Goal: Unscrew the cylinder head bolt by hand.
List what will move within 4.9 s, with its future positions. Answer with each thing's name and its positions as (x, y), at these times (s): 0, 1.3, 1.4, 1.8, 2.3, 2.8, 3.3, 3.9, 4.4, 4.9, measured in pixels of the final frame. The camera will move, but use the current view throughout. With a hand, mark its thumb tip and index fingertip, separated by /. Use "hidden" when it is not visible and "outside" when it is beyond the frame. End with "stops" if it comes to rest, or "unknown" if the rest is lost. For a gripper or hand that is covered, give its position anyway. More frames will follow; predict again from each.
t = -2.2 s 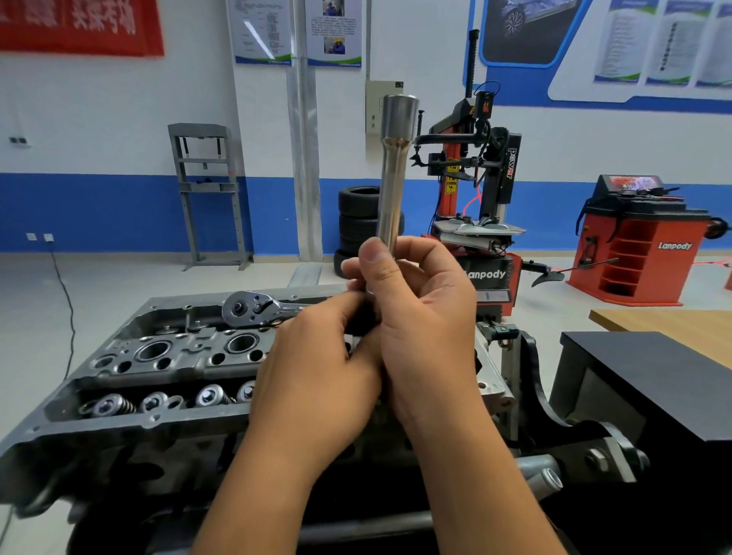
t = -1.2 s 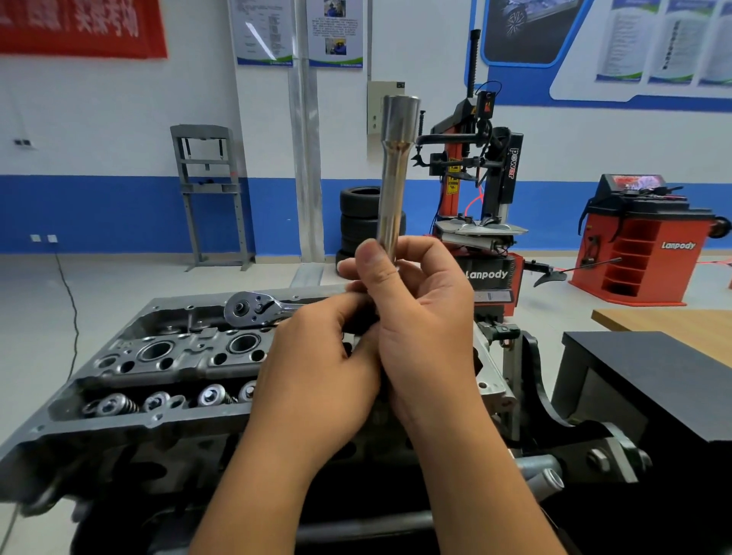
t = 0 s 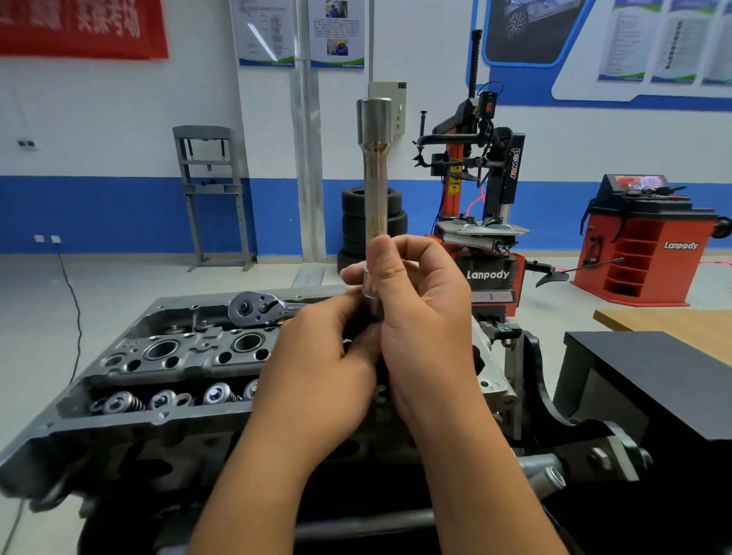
chrome socket extension bar with bit socket: (375, 204) (367, 203) (375, 203) (395, 203) (388, 203) (385, 205) (387, 202) (383, 202) (382, 207) (366, 206)
left hand: (384, 325)/(401, 297) (381, 326)/(398, 314) (383, 323)/(400, 315) (391, 324)/(407, 302) (387, 322)/(406, 297) (385, 329)/(406, 309) (390, 316)/(406, 302) (385, 323)/(384, 310) (393, 325)/(393, 304) (388, 319)/(394, 309)
right hand: (373, 242)/(370, 257) (357, 253)/(360, 261) (373, 247)/(361, 261) (369, 244)/(375, 257) (377, 239)/(365, 256) (385, 234)/(362, 256) (382, 240)/(363, 252) (359, 251)/(372, 253) (360, 248)/(368, 257) (358, 241)/(364, 259)

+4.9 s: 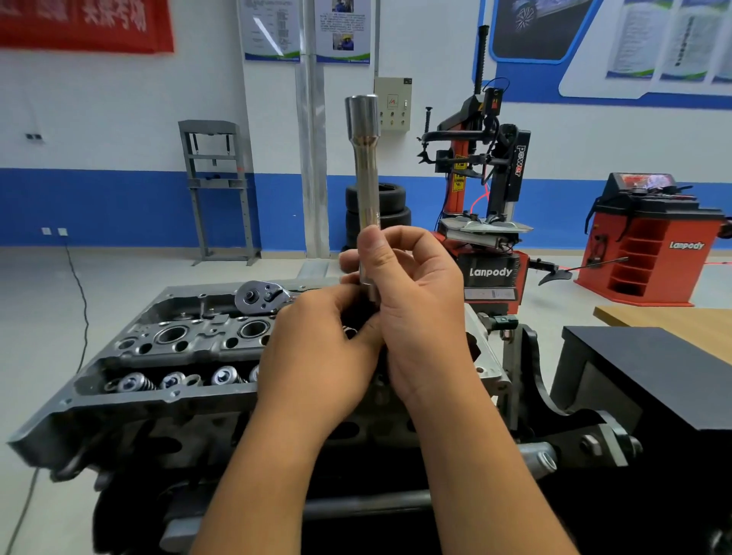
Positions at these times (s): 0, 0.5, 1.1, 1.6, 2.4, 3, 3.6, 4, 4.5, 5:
chrome socket extension bar with bit socket: (368, 198) (387, 196) (386, 196) (375, 195) (376, 195) (378, 196) (381, 193) (390, 194) (391, 195) (397, 195)
right hand: (360, 232)/(365, 249) (364, 229)/(369, 243) (374, 226)/(363, 244) (371, 222)/(362, 247) (357, 235)/(365, 246) (371, 225)/(372, 248) (375, 223)/(362, 242) (370, 224)/(368, 238) (358, 231)/(366, 244) (366, 230)/(371, 245)

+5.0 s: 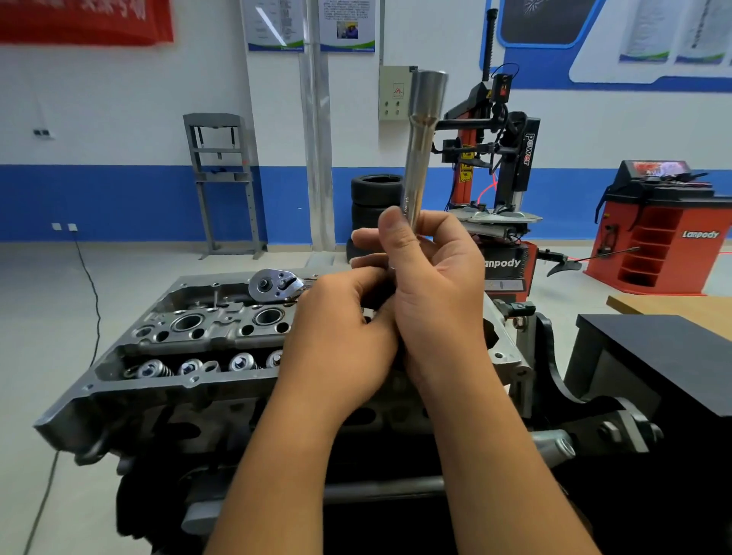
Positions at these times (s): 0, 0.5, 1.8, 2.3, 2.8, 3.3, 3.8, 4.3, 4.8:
chrome socket extension bar with bit socket: (415, 177) (401, 177) (409, 177) (411, 176) (415, 176) (410, 177) (406, 178) (393, 175) (398, 177)
left hand: (400, 299)/(419, 281) (397, 292)/(416, 280) (405, 293)/(415, 265) (409, 292)/(411, 261) (400, 292)/(407, 267) (396, 294)/(406, 278) (399, 292)/(412, 298) (392, 300)/(417, 298) (390, 301)/(412, 293)
right hand: (384, 213)/(388, 229) (385, 217)/(382, 231) (383, 213)/(393, 228) (396, 203)/(395, 229) (398, 197)/(398, 222) (396, 203)/(389, 228) (410, 201)/(380, 231) (391, 205)/(375, 232) (405, 206)/(376, 227)

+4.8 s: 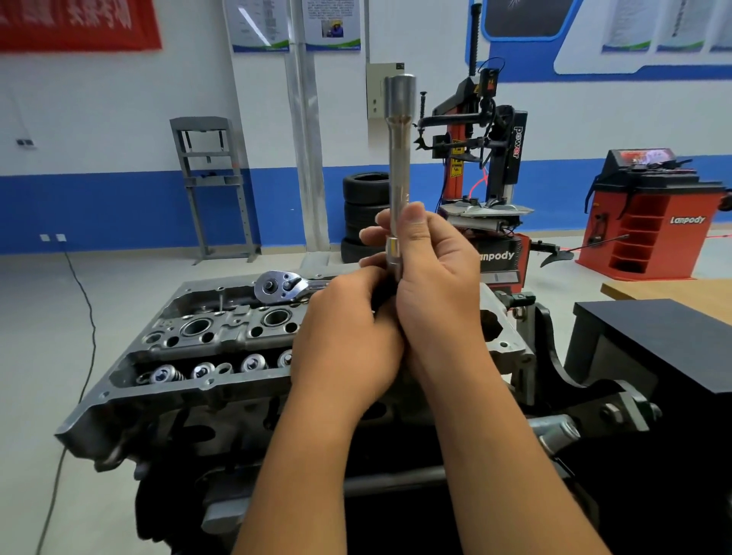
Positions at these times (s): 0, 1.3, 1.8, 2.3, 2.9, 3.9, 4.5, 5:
chrome socket extension bar with bit socket: (399, 176) (408, 176) (404, 177) (401, 175) (415, 174) (402, 175) (408, 173) (410, 173)
left hand: (396, 297)/(416, 288) (406, 290)/(416, 276) (405, 291)/(409, 279) (406, 289)/(410, 272) (408, 291)/(416, 274) (404, 291)/(419, 285) (405, 292)/(422, 285) (407, 288)/(418, 280)
right hand: (407, 205)/(379, 226) (412, 209)/(407, 214) (407, 207)/(391, 226) (399, 208)/(384, 225) (395, 210)/(395, 224) (401, 208)/(389, 227) (399, 209)/(395, 232) (409, 205)/(391, 227)

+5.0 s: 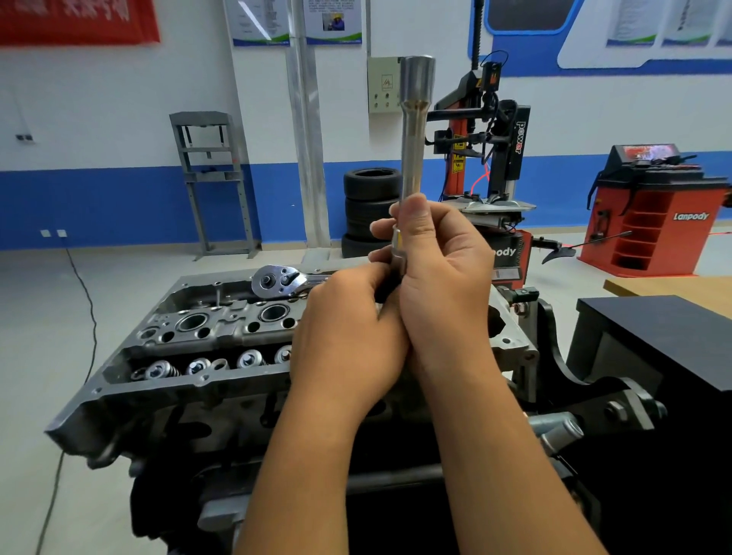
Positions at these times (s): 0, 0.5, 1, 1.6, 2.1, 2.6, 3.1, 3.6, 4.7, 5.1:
chrome socket extension bar with bit socket: (411, 164) (407, 165) (411, 164) (419, 163) (410, 164) (382, 166) (401, 166) (420, 163) stops
left hand: (408, 282)/(419, 274) (404, 284)/(420, 274) (404, 285)/(417, 266) (409, 287)/(417, 271) (409, 288)/(423, 271) (402, 281)/(417, 255) (398, 282)/(409, 268) (408, 284)/(415, 264) (405, 285)/(423, 274) (406, 285)/(416, 265)
right hand: (410, 197)/(391, 220) (410, 198)/(381, 219) (404, 190)/(384, 218) (396, 201)/(396, 220) (400, 204)/(392, 218) (368, 217)/(396, 226) (375, 216)/(394, 218) (388, 204)/(401, 218) (403, 201)/(392, 220) (394, 200)/(401, 218)

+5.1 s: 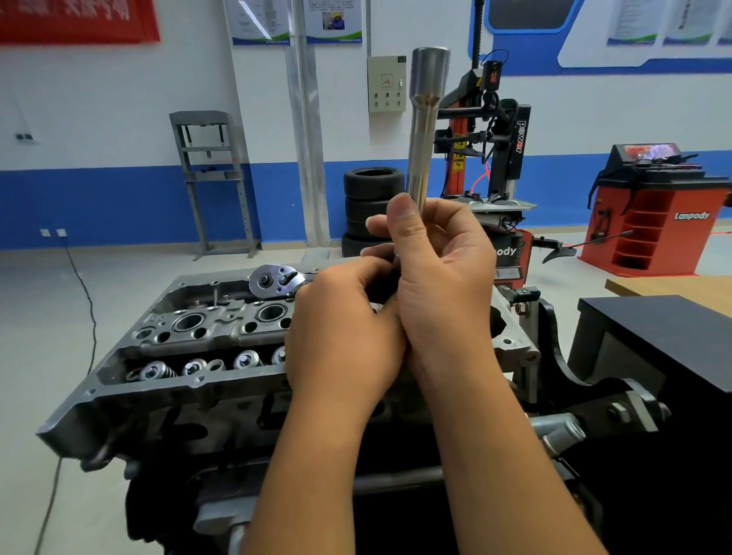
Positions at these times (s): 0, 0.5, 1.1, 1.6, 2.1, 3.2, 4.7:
left hand: (405, 284)/(416, 264) (410, 284)/(413, 267) (407, 286)/(416, 264) (408, 289)/(418, 264) (408, 287)/(420, 269) (407, 287)/(424, 275) (394, 311)/(419, 294)
right hand: (393, 198)/(400, 216) (401, 194)/(395, 213) (397, 197)/(396, 215) (389, 202)/(397, 217) (397, 198)/(399, 216) (394, 201)/(391, 217) (398, 193)/(373, 218)

